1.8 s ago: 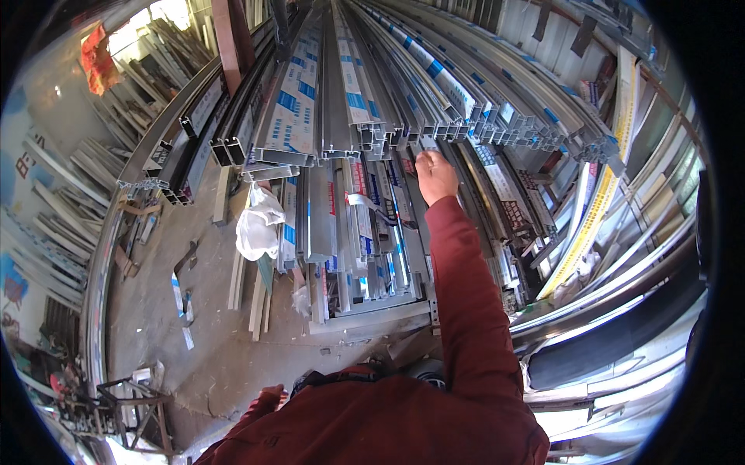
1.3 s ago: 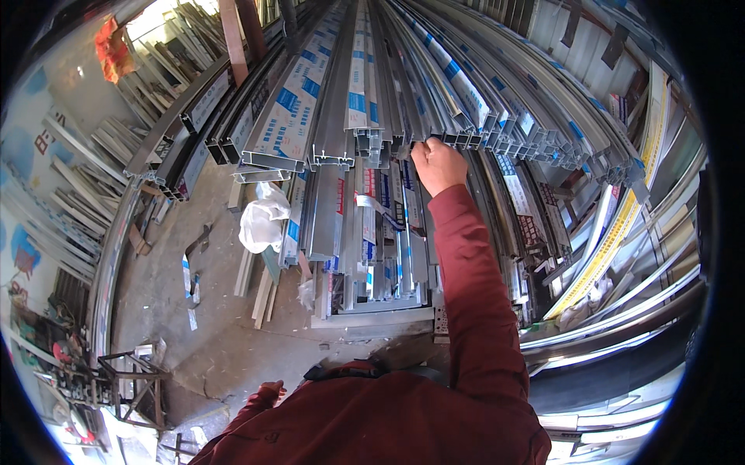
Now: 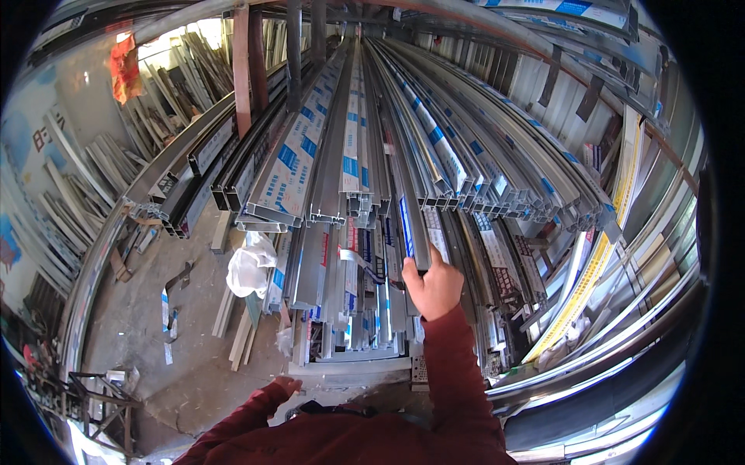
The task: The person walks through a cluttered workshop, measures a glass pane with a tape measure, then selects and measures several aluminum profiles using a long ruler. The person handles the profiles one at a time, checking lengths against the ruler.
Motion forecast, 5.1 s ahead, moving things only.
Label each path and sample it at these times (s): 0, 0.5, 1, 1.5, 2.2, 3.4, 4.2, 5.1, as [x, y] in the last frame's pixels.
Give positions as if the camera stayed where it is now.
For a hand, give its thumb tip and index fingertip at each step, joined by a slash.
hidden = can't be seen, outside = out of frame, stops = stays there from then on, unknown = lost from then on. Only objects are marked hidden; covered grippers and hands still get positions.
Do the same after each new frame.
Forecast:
long aluminum profile with red and blue labels: [404, 192] [404, 213] [418, 201] [398, 239] [411, 249] [438, 185] hidden hidden
left hand: [301, 381]/[297, 388] [396, 273]/[405, 266] [458, 294]/[450, 287] [429, 400]/[421, 373] [469, 441]/[495, 445] unknown
right hand: [409, 263]/[426, 242] [430, 306]/[431, 287] [444, 235]/[409, 237] [426, 274]/[397, 285] [449, 275]/[413, 273] [434, 107]/[410, 118] [91, 423]/[87, 427] [30, 342]/[27, 325]

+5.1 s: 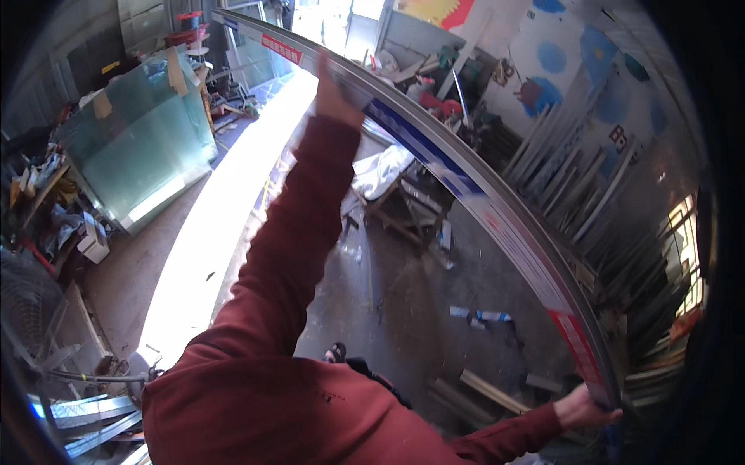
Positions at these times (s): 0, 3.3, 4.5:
long aluminum profile with red and blue labels: [477, 192] [529, 73] [569, 198]
left hand: [324, 52]/[364, 60] [498, 49]/[501, 49] [551, 156]/[546, 155]
right hand: [624, 402]/[628, 376] [656, 159]/[655, 156] [625, 227]/[620, 226]

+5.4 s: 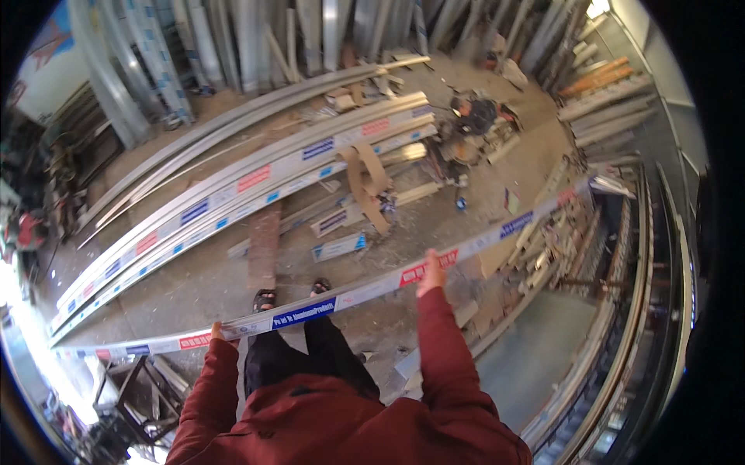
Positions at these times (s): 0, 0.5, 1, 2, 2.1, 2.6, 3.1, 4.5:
long aluminum profile with red and blue labels: [332, 302] [329, 256] [314, 230] [401, 280] stops
left hand: [217, 319]/[226, 320] [243, 289]/[245, 290] [238, 274]/[238, 278] [236, 291]/[237, 292] [251, 303]/[248, 306] [289, 416]/[285, 409] outside outside
right hand: [432, 250]/[430, 254] [338, 244]/[339, 250] [324, 295]/[323, 298] [293, 413]/[288, 412] [286, 423]/[281, 420] outside outside outside

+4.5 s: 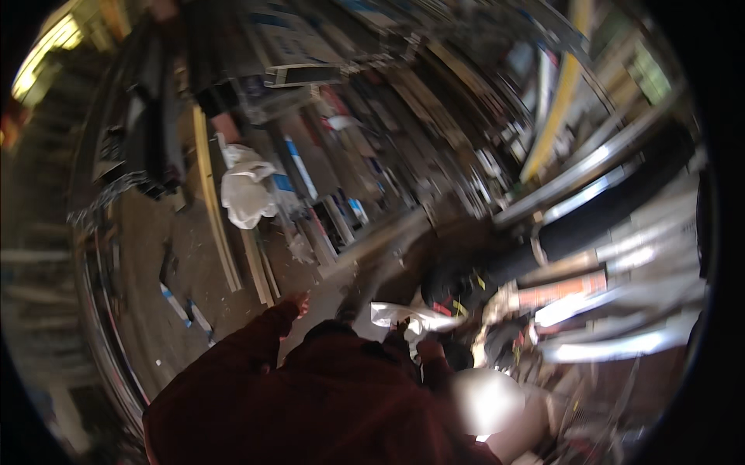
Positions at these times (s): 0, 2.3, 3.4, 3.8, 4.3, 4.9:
left hand: [307, 293]/[307, 302] [236, 400]/[240, 401] [129, 335]/[133, 336] [108, 302]/[111, 305] [84, 233]/[87, 237] [90, 191]/[93, 198]
right hand: [416, 352]/[418, 352] [230, 313]/[234, 311] [123, 233]/[128, 233] [113, 213]/[116, 213] [127, 182]/[130, 180] [105, 148]/[108, 149]

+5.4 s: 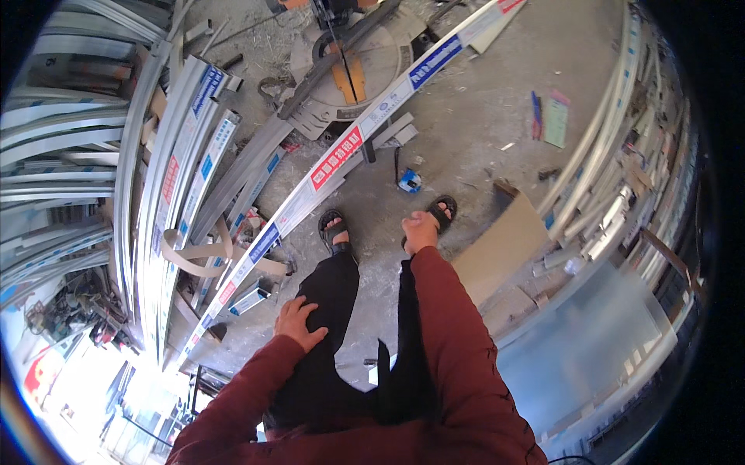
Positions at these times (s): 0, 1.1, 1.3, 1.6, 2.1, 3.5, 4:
blue tape measure: [410, 181] [505, 266] [565, 225] [635, 100] hidden hidden hidden
left hand: [324, 330]/[315, 305] [530, 233]/[533, 235] [622, 173]/[616, 174] unknown
right hand: [407, 220]/[416, 214] [575, 282]/[581, 249] [669, 201]/[651, 190] unknown

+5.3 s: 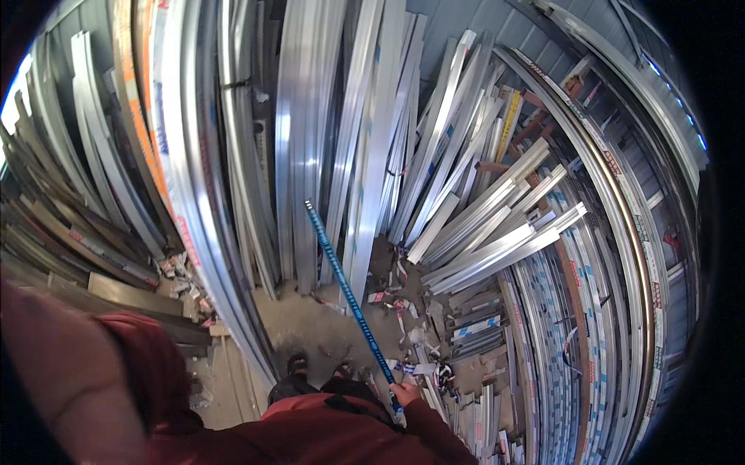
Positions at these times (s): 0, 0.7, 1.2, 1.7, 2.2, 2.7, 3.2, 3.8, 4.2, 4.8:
blue tape measure: [397, 399] [454, 283] [494, 268] [480, 240] [477, 193] [478, 184] [475, 203] [481, 201] [492, 203] [502, 244]
short bare silver aluminum profile: [448, 186] [448, 186] [448, 186] [448, 186] [448, 186] [448, 186] [448, 186] [456, 177] [455, 149] [452, 135]
right hand: [390, 385]/[393, 391] [442, 287]/[437, 293] [469, 299]/[466, 301] [483, 234]/[478, 241] [478, 190]/[475, 195] [481, 183]/[479, 186] [479, 204]/[478, 205] [483, 199]/[480, 203] [493, 201]/[488, 202] [502, 239]/[496, 243]

